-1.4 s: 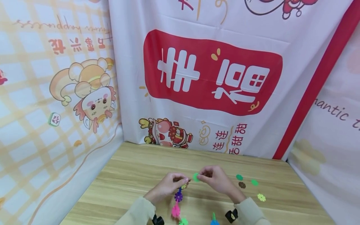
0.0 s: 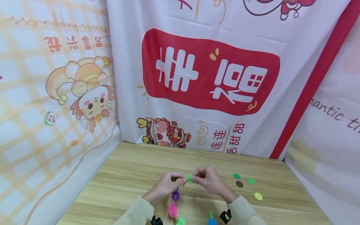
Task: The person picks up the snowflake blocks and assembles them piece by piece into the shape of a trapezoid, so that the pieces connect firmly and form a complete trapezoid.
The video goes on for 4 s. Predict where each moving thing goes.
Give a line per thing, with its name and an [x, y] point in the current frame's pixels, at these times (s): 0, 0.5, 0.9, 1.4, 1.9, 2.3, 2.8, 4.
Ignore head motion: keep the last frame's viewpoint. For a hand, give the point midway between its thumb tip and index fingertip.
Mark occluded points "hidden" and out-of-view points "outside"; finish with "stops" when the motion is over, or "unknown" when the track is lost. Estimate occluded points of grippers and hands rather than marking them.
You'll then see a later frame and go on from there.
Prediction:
multicolored snowflake block chain: [173, 210] [174, 218] [175, 219] [175, 219] [178, 210] [178, 203] stops
light green snowflake block: [190, 179] [188, 183] [187, 185] [187, 184] [189, 174] [190, 169] [190, 170] [190, 173]
brown snowflake block: [239, 184] [239, 184] [239, 184] [239, 184] [238, 184] [227, 178] [205, 173] [196, 174]
left hand: [185, 179] [186, 181] [184, 182] [184, 181] [185, 172] [187, 167] stops
right hand: [188, 179] [186, 182] [203, 179] [236, 181] [235, 184] [226, 177] [204, 173] [194, 176]

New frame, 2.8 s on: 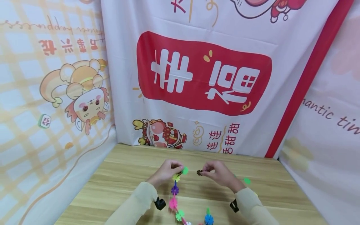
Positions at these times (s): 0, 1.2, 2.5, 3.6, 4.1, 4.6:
multicolored snowflake block chain: [174, 204] [173, 205] [174, 215] [171, 221] stops
light green snowflake block: [186, 171] [186, 173] [184, 178] [172, 186] [174, 185] [177, 183]
brown snowflake block: [200, 173] [191, 174] [189, 179] [178, 181] [181, 181] [183, 179]
yellow snowflake block: [253, 195] [253, 195] [253, 195] [253, 197] [220, 185] [199, 178]
left hand: [182, 168] [182, 169] [186, 179] [174, 181] [176, 180] [179, 179]
right hand: [199, 173] [189, 176] [206, 179] [248, 194] [218, 183] [198, 176]

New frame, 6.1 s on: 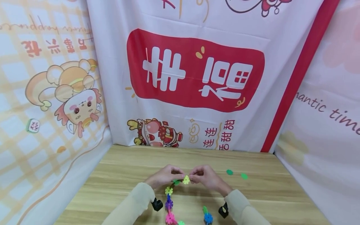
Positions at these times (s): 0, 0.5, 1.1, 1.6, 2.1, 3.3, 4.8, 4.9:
dark green snowflake block: [229, 172] [229, 172] [228, 174] [221, 176] [203, 179] [189, 179] stops
right hand: [187, 176] [224, 167] [226, 173] [221, 176] [203, 180] [187, 180] [241, 176] [241, 176]

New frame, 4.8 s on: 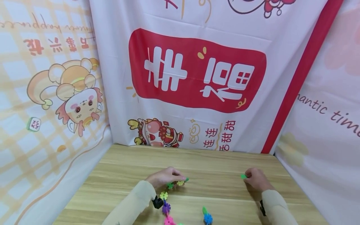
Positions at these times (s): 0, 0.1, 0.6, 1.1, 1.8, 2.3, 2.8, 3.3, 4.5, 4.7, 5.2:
light green snowflake block: [244, 176] [244, 176] [244, 177] [220, 181] [194, 181] [191, 181] stops
right hand: [241, 177] [241, 177] [241, 178] [218, 179] [193, 180] [191, 180] [190, 180] [190, 181] [206, 210] [203, 214] [200, 198]

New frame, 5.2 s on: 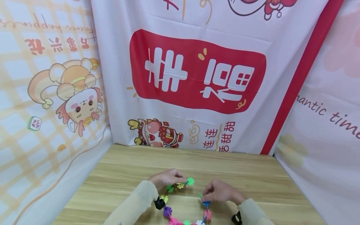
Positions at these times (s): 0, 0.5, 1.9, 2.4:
multicolored snowflake block chain: [174, 222] [184, 221] [186, 217] [187, 217]
left hand: [185, 181] [185, 178] [185, 174] [186, 174]
right hand: [199, 199] [197, 187] [193, 180] [192, 178]

